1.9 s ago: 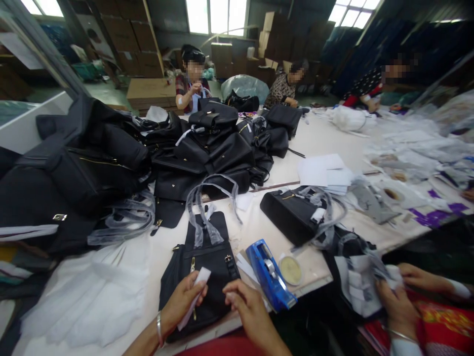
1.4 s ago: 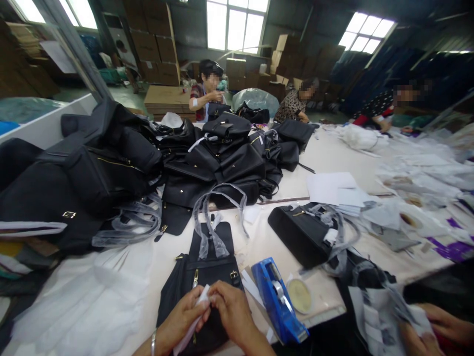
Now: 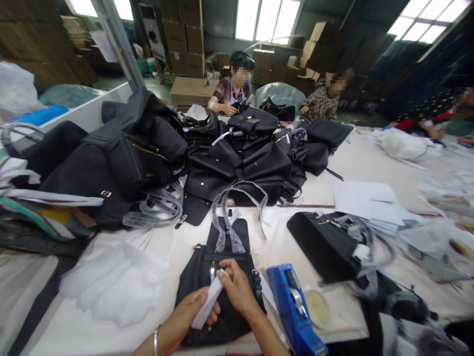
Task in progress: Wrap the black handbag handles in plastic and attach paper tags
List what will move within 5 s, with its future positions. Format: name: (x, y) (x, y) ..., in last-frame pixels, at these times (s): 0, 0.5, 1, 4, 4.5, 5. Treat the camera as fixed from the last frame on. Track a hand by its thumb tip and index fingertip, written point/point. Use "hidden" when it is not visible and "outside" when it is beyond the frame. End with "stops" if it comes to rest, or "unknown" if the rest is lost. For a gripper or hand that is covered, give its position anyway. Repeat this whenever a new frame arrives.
left hand: (210, 288)/(220, 298) (205, 296)/(215, 294) (215, 299)/(216, 302) unknown
right hand: (222, 273)/(221, 267) (207, 307)/(211, 288) (205, 340)/(216, 299) outside (381, 353)/(373, 343) (302, 335)/(294, 341)

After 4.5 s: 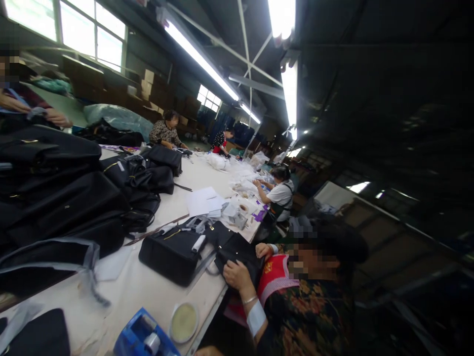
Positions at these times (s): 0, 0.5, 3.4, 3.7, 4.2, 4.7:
black handbag with gold zipper and plastic-wrapped handles: (37, 338) (37, 338) hidden hidden hidden outside
right hand: (209, 311)/(207, 308) outside unknown

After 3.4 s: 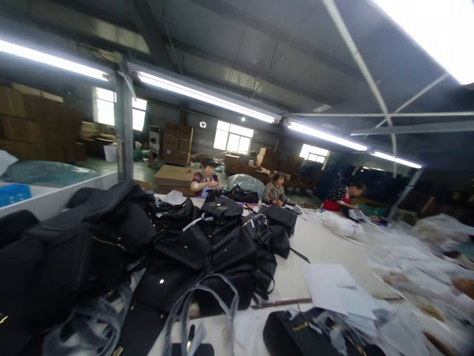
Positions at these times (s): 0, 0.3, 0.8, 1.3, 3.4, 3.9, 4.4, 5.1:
white paper wrapper: (245, 328) (245, 328) (245, 328) (245, 328) (245, 320) (247, 327) (256, 351) outside

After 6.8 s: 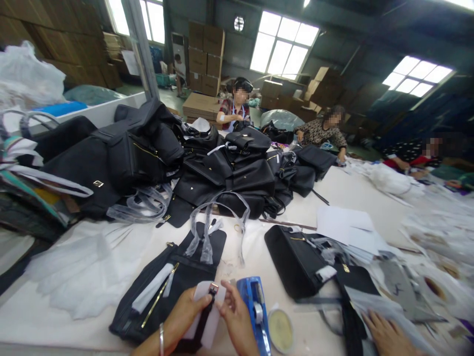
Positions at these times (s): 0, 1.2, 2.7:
right hand: (219, 304)/(221, 286) (219, 295)/(217, 287) (215, 295)/(213, 281)

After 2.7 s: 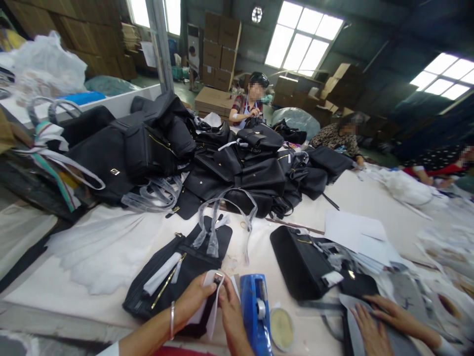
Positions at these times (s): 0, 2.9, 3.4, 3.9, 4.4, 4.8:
white paper wrapper: (210, 299) (224, 291) (231, 288) (232, 294) (216, 312) (217, 312)
left hand: (220, 287)/(226, 279) (223, 288)/(222, 294) (218, 297)/(229, 295) (227, 306)/(233, 293) (232, 301)/(230, 302) (233, 303)/(230, 304)

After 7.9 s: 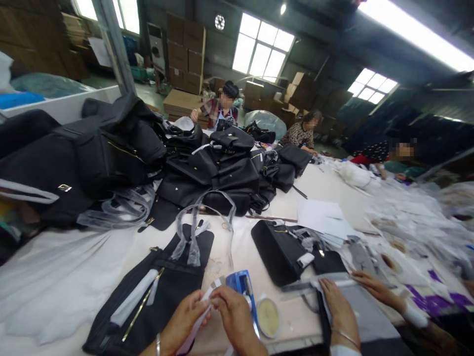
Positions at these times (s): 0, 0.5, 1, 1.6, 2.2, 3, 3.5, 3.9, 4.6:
white paper wrapper: (199, 316) (198, 303) (200, 304) (194, 323) (194, 323) (208, 309) (202, 328) (207, 313) (199, 322)
left hand: (211, 299)/(213, 304) (208, 286)/(210, 295) (208, 290)/(211, 286) (201, 303)/(209, 310) (201, 315)/(208, 310) (209, 321)/(209, 313) (207, 327)/(214, 315) unknown
right hand: (219, 300)/(212, 301) (214, 289)/(219, 284) (217, 286)/(216, 296) (210, 289)/(211, 302) (197, 332)/(203, 311) (209, 311)/(209, 315) (210, 316)/(211, 321) (214, 314)/(215, 306) (198, 333)/(197, 331)

